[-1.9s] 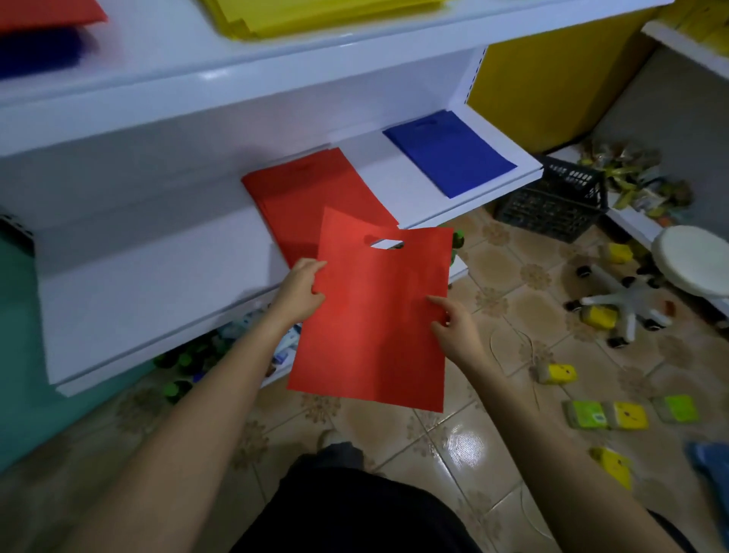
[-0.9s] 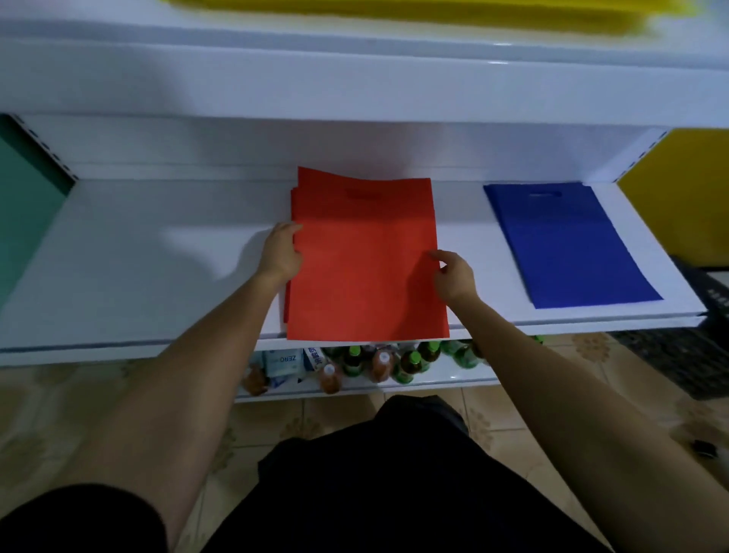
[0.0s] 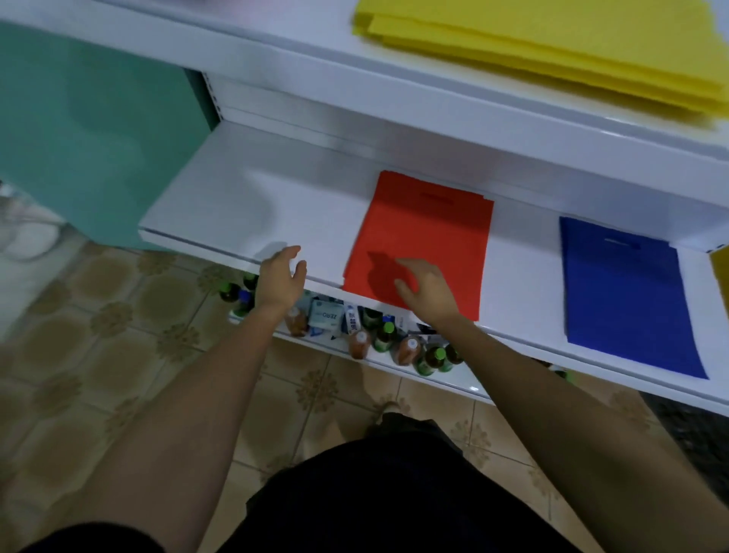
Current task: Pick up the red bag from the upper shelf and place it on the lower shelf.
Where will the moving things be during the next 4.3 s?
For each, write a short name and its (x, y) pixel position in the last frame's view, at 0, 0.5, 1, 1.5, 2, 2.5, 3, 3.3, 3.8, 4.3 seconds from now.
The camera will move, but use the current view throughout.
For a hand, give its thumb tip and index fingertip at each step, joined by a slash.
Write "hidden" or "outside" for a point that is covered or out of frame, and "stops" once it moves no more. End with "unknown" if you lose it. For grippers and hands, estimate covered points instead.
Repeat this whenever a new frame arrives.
red bag: outside outside outside outside outside outside outside (171, 24) (322, 344) (351, 395)
left hand: (300, 259)/(296, 247) (69, 262)/(64, 240) outside outside outside outside outside outside (288, 220)/(311, 204) (329, 313)/(349, 300)
right hand: (398, 282)/(398, 261) (181, 285)/(181, 251) outside outside outside outside outside (270, 63)/(301, 10) (395, 450)/(413, 418) (388, 482)/(415, 449)

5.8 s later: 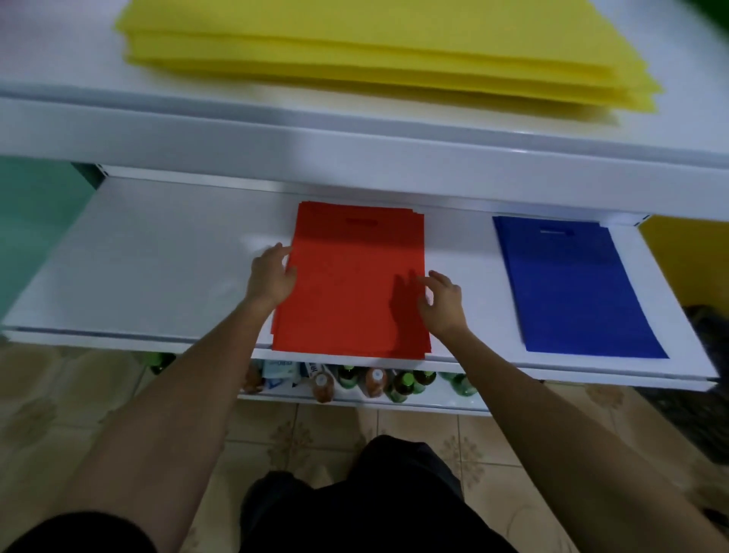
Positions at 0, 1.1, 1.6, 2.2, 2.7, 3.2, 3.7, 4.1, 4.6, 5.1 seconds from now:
red bag: (354, 279) (315, 298) stops
left hand: (291, 265)/(288, 245) outside outside outside outside outside outside outside outside/(38, 184) (237, 450)/(278, 400)
right hand: (425, 299)/(416, 278) outside outside outside outside outside outside outside outside/(287, 548) outside

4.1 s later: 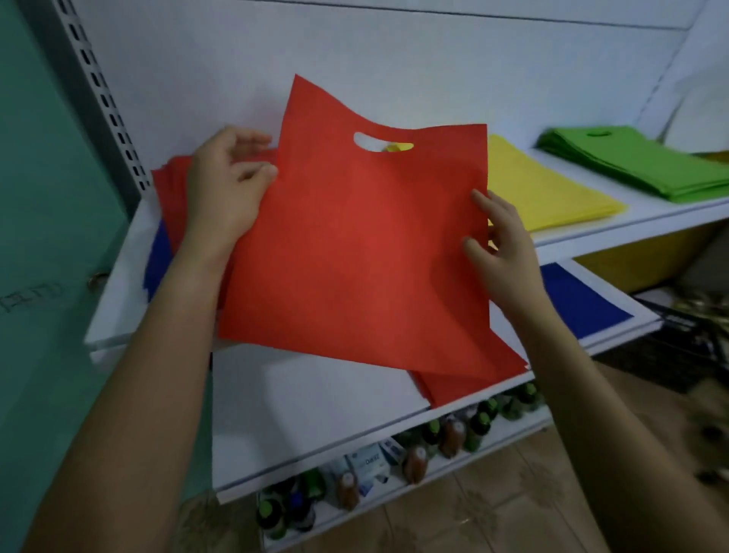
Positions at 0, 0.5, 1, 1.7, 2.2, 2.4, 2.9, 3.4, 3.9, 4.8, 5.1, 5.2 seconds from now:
red bag: (367, 245) (553, 396) (584, 484) (483, 364) (449, 341) (447, 342) (456, 347) stops
red bag: (177, 200) (177, 200) (177, 200) (177, 200) (177, 200) (177, 200) (177, 200) (177, 200) (177, 200) (294, 220) (298, 213) (303, 209)
left hand: (273, 167)/(269, 136) (474, 319)/(497, 289) (512, 444)/(509, 406) (430, 365)/(422, 346) (404, 346)/(397, 331) (405, 347)/(395, 333) (403, 380)/(386, 373) (271, 505)/(243, 495) (163, 220)/(135, 189) (212, 197)/(195, 181) (212, 189)/(199, 177) (213, 178)/(201, 167)
right hand: (461, 237)/(469, 191) (648, 414)/(644, 383) (670, 512)/(653, 465) (543, 367)/(527, 350) (490, 334)/(477, 321) (487, 335)/(473, 324) (469, 359)/(453, 350) (375, 466)/(349, 436) (304, 207)/(283, 173) (352, 186)/(347, 164) (359, 173)/(352, 159) (368, 166)/(357, 156)

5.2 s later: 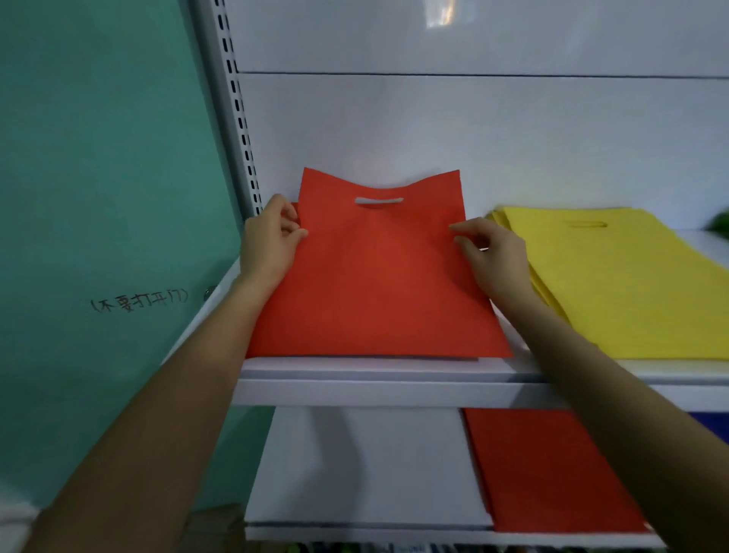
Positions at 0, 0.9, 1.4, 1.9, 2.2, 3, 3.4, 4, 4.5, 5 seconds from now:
red bag: (382, 271) (634, 474) outside outside outside (537, 445) (544, 461) stops
red bag: hidden (370, 254) (370, 254) (370, 254) (370, 254) (370, 254) (370, 254) (370, 254) (370, 254) (363, 274)
left hand: (305, 232)/(296, 222) (583, 343)/(601, 315) outside/(690, 544) outside/(564, 519) (516, 506)/(514, 479) (491, 441)/(477, 418) (473, 485)/(449, 461) outside (229, 280)/(215, 249) (305, 251)/(287, 236)
right hand: (459, 239)/(450, 227) outside outside outside outside (611, 467)/(599, 444) (590, 517)/(567, 482) outside (399, 266)/(379, 234) (419, 253)/(427, 235)

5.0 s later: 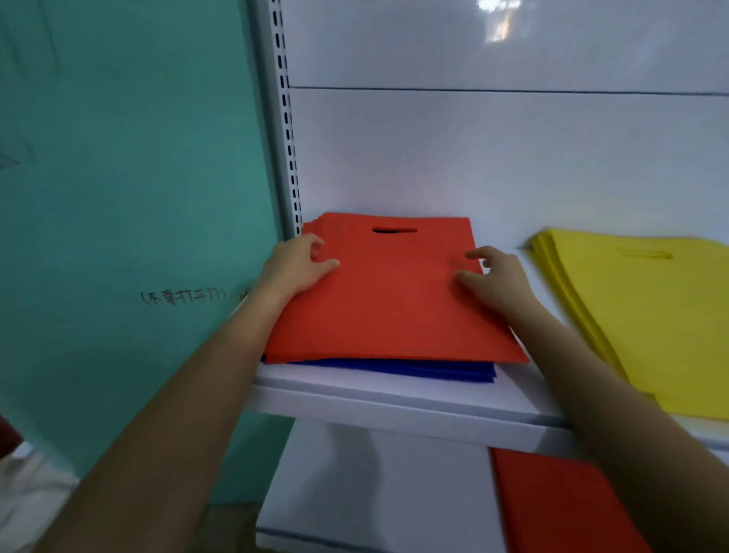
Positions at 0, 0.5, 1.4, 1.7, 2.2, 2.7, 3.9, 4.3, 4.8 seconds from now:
red bag: (394, 287) (397, 290) (405, 290) (414, 294) (419, 306) (565, 422) outside (592, 498) (582, 495)
left hand: (338, 260)/(322, 244) (339, 255)/(319, 240) (343, 259)/(323, 238) (350, 258)/(333, 232) (353, 250)/(356, 217) (478, 326)/(491, 275) outside/(537, 529) (508, 480)/(507, 447) (505, 470)/(501, 447)
right hand: (454, 270)/(463, 252) (457, 272)/(467, 248) (486, 269)/(490, 243) (495, 279)/(499, 255) (523, 287)/(511, 275) (723, 528)/outside outside outside/(669, 519) (675, 547)/(652, 518)

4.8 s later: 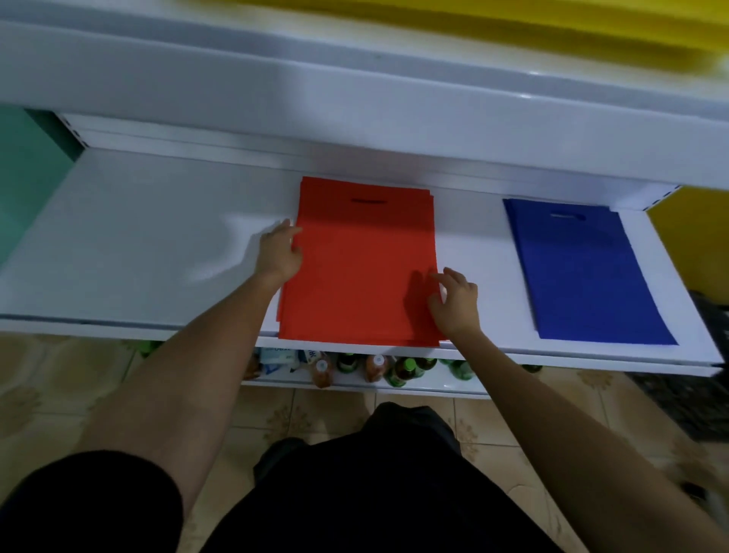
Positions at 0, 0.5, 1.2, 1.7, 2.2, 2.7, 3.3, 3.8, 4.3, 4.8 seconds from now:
red bag: (362, 262) (330, 278) stops
red bag: outside outside outside outside outside outside hidden (202, 506) outside (347, 419)
left hand: (293, 246)/(297, 225) (80, 312)/(71, 291) unknown
right hand: (436, 298)/(430, 278) (227, 344)/(230, 317) unknown

